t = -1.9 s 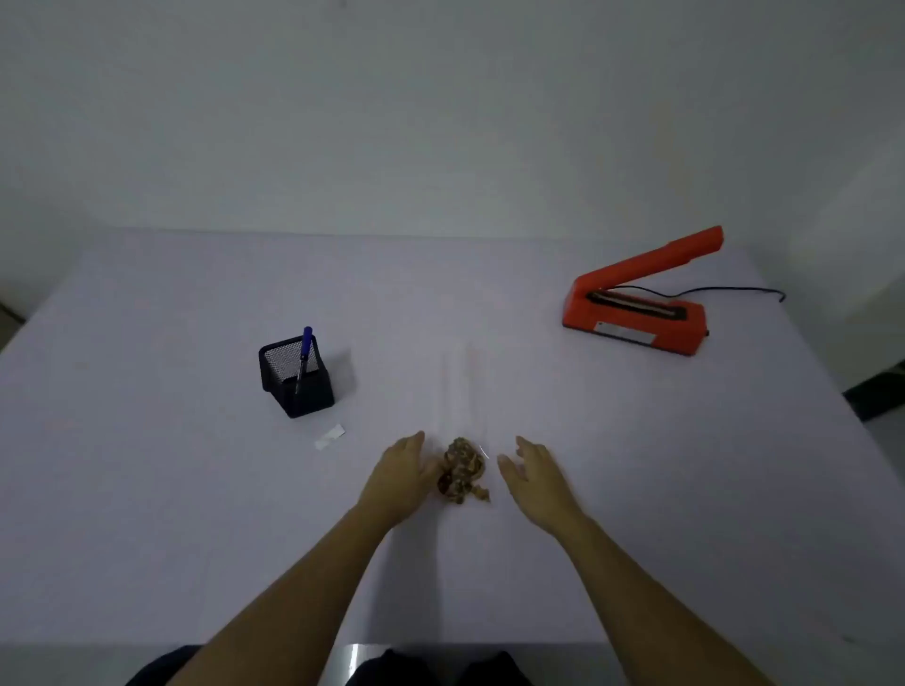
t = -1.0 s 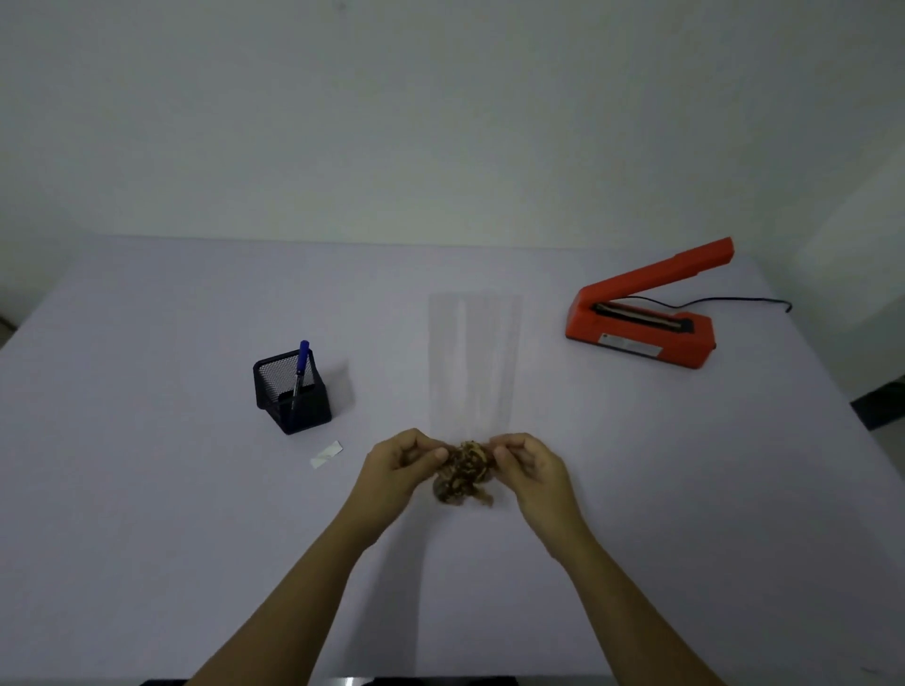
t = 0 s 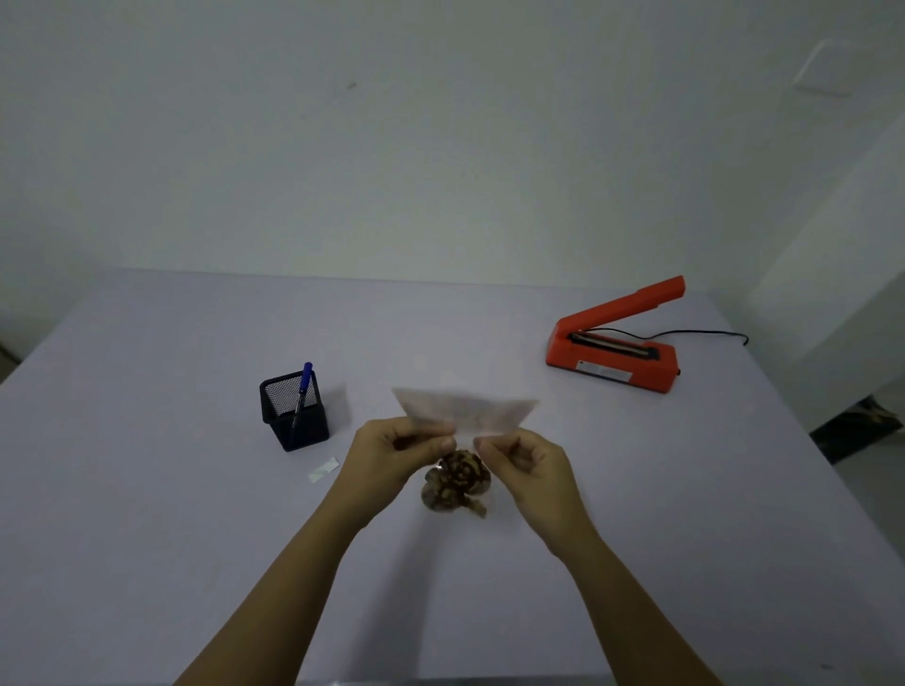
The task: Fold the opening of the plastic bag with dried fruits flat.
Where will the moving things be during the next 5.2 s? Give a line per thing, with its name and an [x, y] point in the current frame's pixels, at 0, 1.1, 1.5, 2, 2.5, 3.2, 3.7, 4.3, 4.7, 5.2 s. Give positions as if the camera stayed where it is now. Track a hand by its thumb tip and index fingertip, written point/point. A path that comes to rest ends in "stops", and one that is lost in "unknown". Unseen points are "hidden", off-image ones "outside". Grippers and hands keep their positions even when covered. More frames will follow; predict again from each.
clear plastic bag of dried fruits: [460, 470] [462, 489] [470, 491] [475, 518] [452, 523] [449, 520] [447, 521] [446, 516] stops
left hand: [450, 442]/[454, 431] [453, 439]/[458, 423] [460, 440]/[466, 433] [460, 470]/[465, 460] [445, 489]/[443, 488] [444, 489]/[432, 472] [436, 487]/[440, 484] [443, 482]/[435, 430] [445, 482]/[448, 443] [440, 449]/[442, 413]
right hand: [480, 447]/[478, 449] [481, 442]/[477, 436] [482, 443]/[480, 430] [483, 475]/[479, 465] [458, 492]/[456, 486] [456, 490]/[463, 465] [459, 482]/[450, 479] [454, 480]/[463, 439] [452, 480]/[450, 440] [453, 479]/[455, 412]

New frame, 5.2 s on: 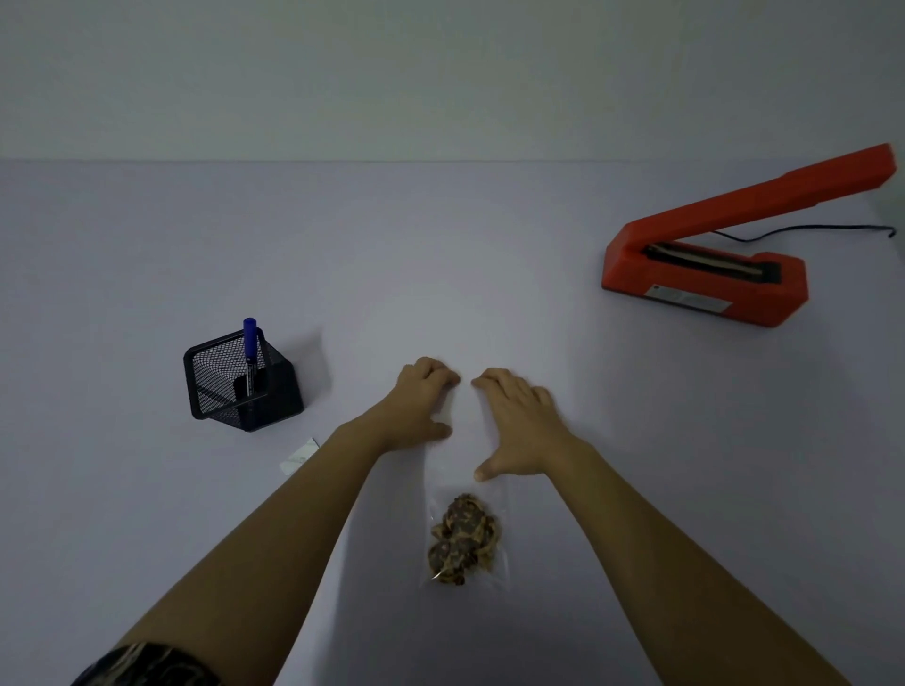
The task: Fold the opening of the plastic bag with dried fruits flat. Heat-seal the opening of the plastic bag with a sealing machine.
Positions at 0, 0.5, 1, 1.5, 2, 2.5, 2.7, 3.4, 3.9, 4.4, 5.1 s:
red heat sealing machine: [704, 277] [704, 277] [704, 277] [704, 277] [704, 277] [704, 277] [704, 277] [704, 277] [704, 277] [705, 292] [710, 377]
left hand: [454, 427]/[456, 372] [440, 430]/[449, 404] [451, 453]/[449, 416] [454, 477]/[451, 476] [459, 474]/[462, 423] [460, 472]/[460, 382] [464, 441]/[457, 376] [478, 368]/[481, 323] [626, 293]/[601, 250] [630, 310]/[628, 259] [676, 336]/[643, 286]
right hand: [473, 472]/[475, 372] [475, 469]/[483, 394] [474, 469]/[466, 414] [477, 472]/[473, 469] [476, 470]/[466, 423] [474, 469]/[477, 378] [475, 470]/[482, 368] [533, 368]/[545, 332] [737, 341]/[808, 312] [735, 371]/[794, 330] [813, 417]/[780, 425]

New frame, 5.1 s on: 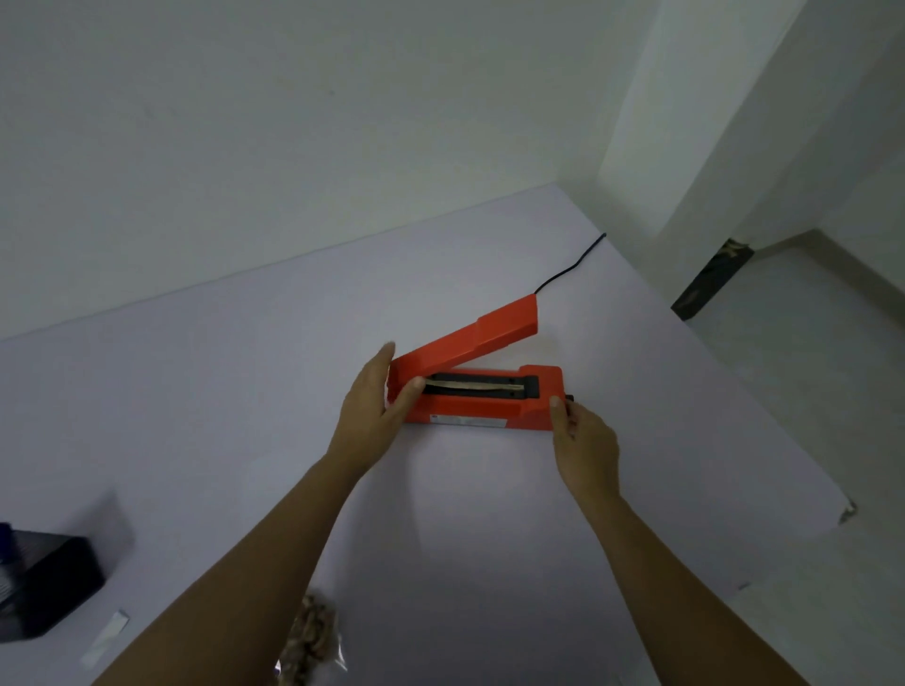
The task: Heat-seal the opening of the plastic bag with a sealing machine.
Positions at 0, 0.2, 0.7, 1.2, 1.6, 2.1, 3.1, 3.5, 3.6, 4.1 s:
clear plastic bag of dried fruits: [314, 620] [314, 620] [314, 620] [314, 620] [314, 620] [318, 610] [463, 537] [467, 527] stops
left hand: [419, 377]/[391, 343] [445, 371]/[429, 324] [408, 354]/[400, 320] [314, 440]/[291, 413] [260, 543]/[230, 533] [274, 548]/[283, 547] [454, 458]/[462, 465] [450, 446]/[466, 460] stops
right hand: [557, 398]/[551, 410] [561, 399]/[555, 420] [560, 397]/[555, 414] [472, 458]/[467, 477] [320, 513]/[342, 510] [320, 524]/[318, 530] [489, 454]/[482, 459] [494, 438]/[488, 446] [497, 433]/[491, 447] [487, 216]/[477, 184]

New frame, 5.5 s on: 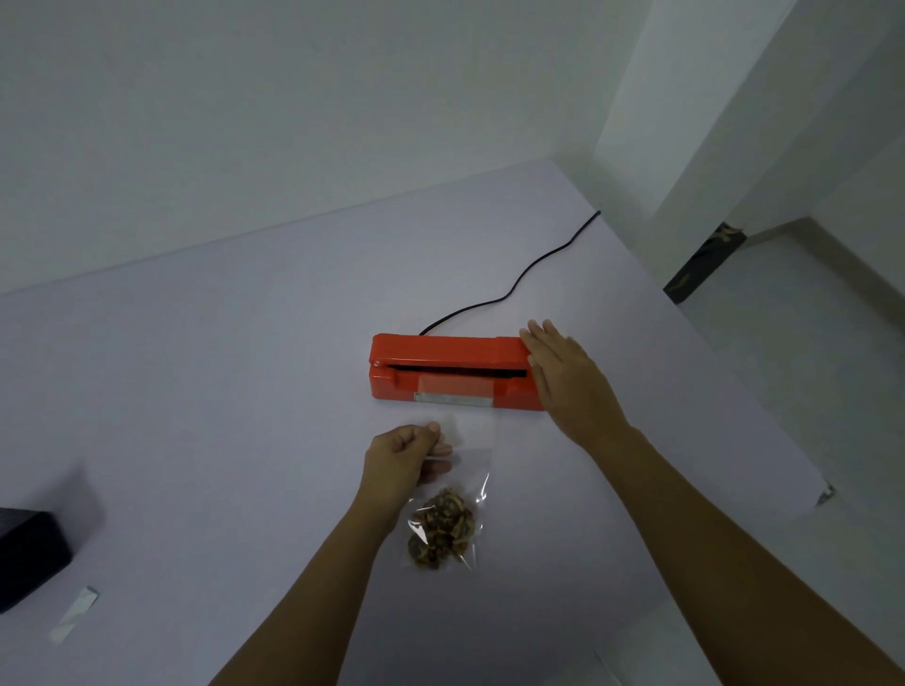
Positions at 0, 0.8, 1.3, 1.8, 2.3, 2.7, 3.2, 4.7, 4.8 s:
clear plastic bag of dried fruits: [445, 509] [445, 508] [446, 508] [447, 507] [446, 507] [446, 504] [445, 503] [471, 467] [473, 465]
left hand: [434, 425]/[446, 443] [429, 422]/[445, 440] [430, 424]/[448, 444] [430, 423]/[447, 441] [429, 422]/[444, 439] [428, 419]/[444, 436] [427, 419]/[443, 435] [426, 383]/[442, 401] [426, 384]/[443, 401]
right hand: [535, 358]/[529, 335] [521, 385]/[531, 337] [521, 386]/[530, 338] [523, 387]/[530, 337] [527, 375]/[530, 336] [526, 307]/[526, 265] [328, 242]/[326, 191] [512, 390]/[526, 327] [513, 391]/[527, 327]

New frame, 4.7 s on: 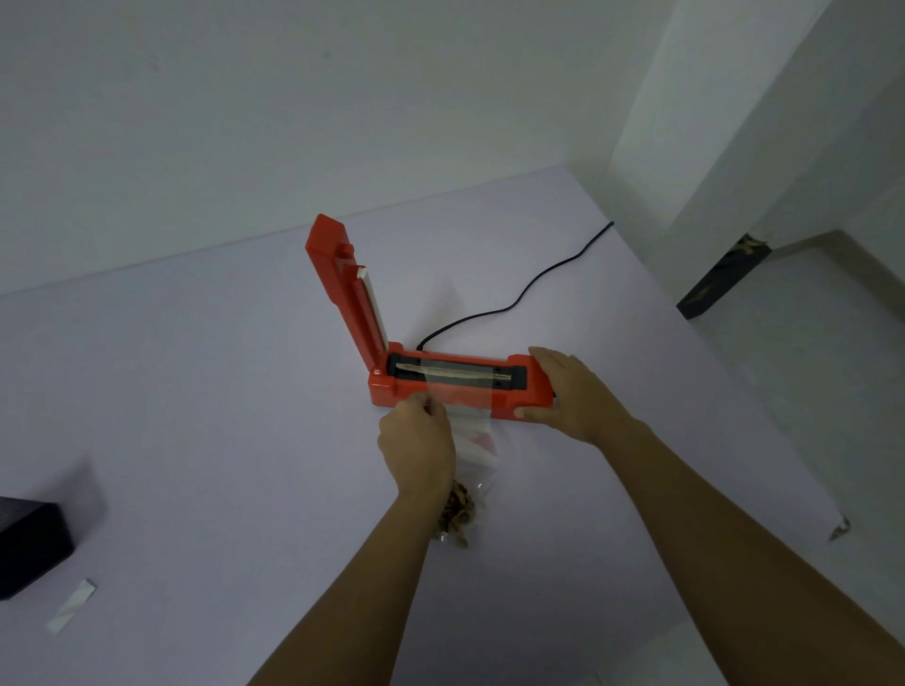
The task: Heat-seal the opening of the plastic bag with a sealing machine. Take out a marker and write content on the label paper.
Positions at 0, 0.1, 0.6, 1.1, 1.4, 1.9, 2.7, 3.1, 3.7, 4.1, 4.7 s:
clear plastic bag of dried fruits: [465, 488] [467, 487] [473, 478] [478, 473] [472, 468] [443, 470] [245, 679] [271, 617] stops
left hand: [422, 400]/[439, 419] [422, 401]/[439, 420] [445, 384]/[450, 376] [457, 386]/[454, 373] [449, 388]/[444, 370] [406, 408]/[416, 416] [187, 568]/[205, 573] [220, 500]/[231, 515] [225, 488]/[213, 495] [67, 579]/[64, 569] outside
right hand: [511, 411]/[529, 346] [512, 411]/[530, 346] [512, 410]/[531, 344] [511, 411]/[531, 345] [512, 410]/[531, 345] [521, 390]/[546, 345] [268, 575]/[254, 584] [284, 501]/[281, 503] [280, 483]/[300, 462] [190, 491]/[195, 471] outside

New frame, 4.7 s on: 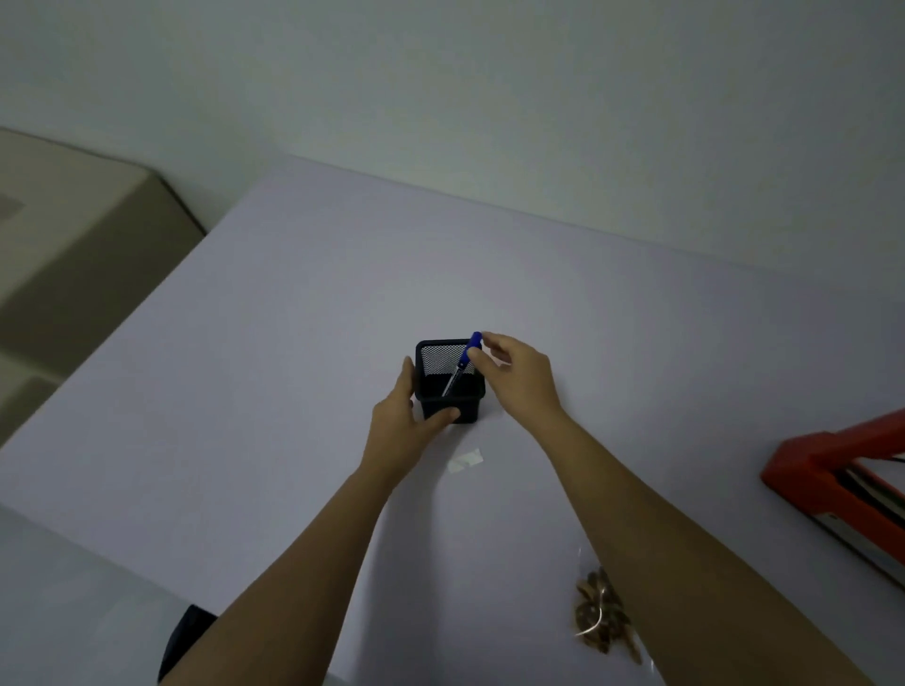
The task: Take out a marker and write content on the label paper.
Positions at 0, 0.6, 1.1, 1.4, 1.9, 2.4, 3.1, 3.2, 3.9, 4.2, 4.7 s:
blue marker pen: [461, 365] [461, 365] [456, 352] [486, 324] [531, 342] [574, 351] [566, 430] [567, 438] [543, 481] stops
small blue marker cap: hidden hidden hidden [439, 350] [479, 363] [430, 409] [372, 462] stops
left hand: [453, 406]/[420, 358] [451, 397]/[432, 351] [448, 394]/[429, 350] [446, 401]/[405, 345] [488, 362]/[483, 367] [496, 397]/[505, 430] [381, 467]/[367, 443] [384, 463]/[359, 436] [457, 481]/[452, 465] [451, 488]/[450, 473] [457, 469]/[460, 449]
right hand: [472, 350]/[479, 335] [459, 323]/[463, 322] [463, 328]/[466, 322] [528, 294]/[517, 296] [548, 304]/[509, 332] [577, 339]/[561, 361] [519, 408]/[524, 425] [518, 417]/[522, 429] [491, 455]/[497, 458] stops

